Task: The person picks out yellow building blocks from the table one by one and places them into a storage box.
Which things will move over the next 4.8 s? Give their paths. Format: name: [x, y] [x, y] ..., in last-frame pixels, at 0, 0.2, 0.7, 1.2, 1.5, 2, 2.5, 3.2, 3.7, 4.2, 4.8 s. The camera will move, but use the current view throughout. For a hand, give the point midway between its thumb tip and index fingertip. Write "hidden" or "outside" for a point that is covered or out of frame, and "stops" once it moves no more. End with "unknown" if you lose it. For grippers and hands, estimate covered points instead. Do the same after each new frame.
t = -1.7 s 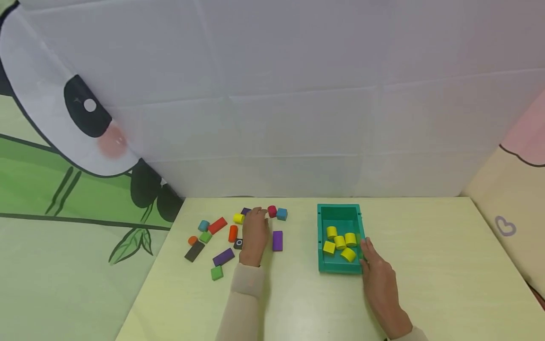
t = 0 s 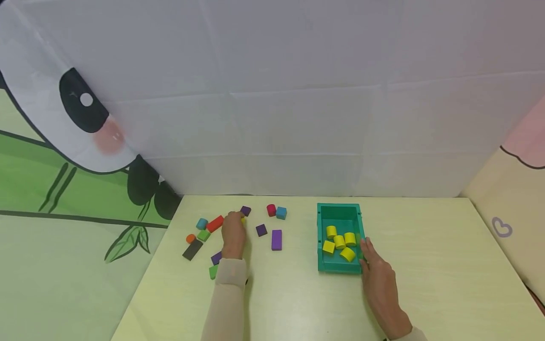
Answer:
yellow cylinder block: [244, 221] [244, 221] [246, 223] [252, 220] [260, 217] [281, 213] [303, 214] [325, 213] [335, 217] [341, 220] [346, 224]
left hand: [234, 218] [234, 218] [236, 219] [242, 217] [250, 216] [269, 213] [292, 213] [313, 213] [323, 216] [329, 219] [335, 222]

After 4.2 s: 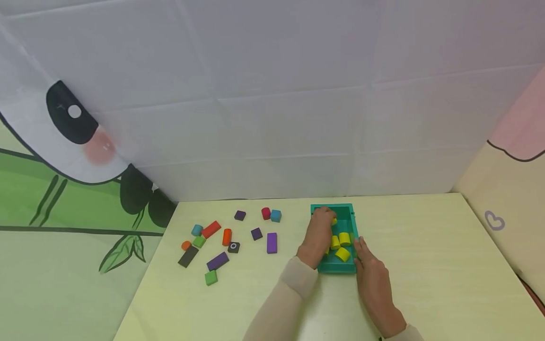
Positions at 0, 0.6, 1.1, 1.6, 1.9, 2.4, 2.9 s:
left hand: [323, 219] [330, 222] [331, 224] stops

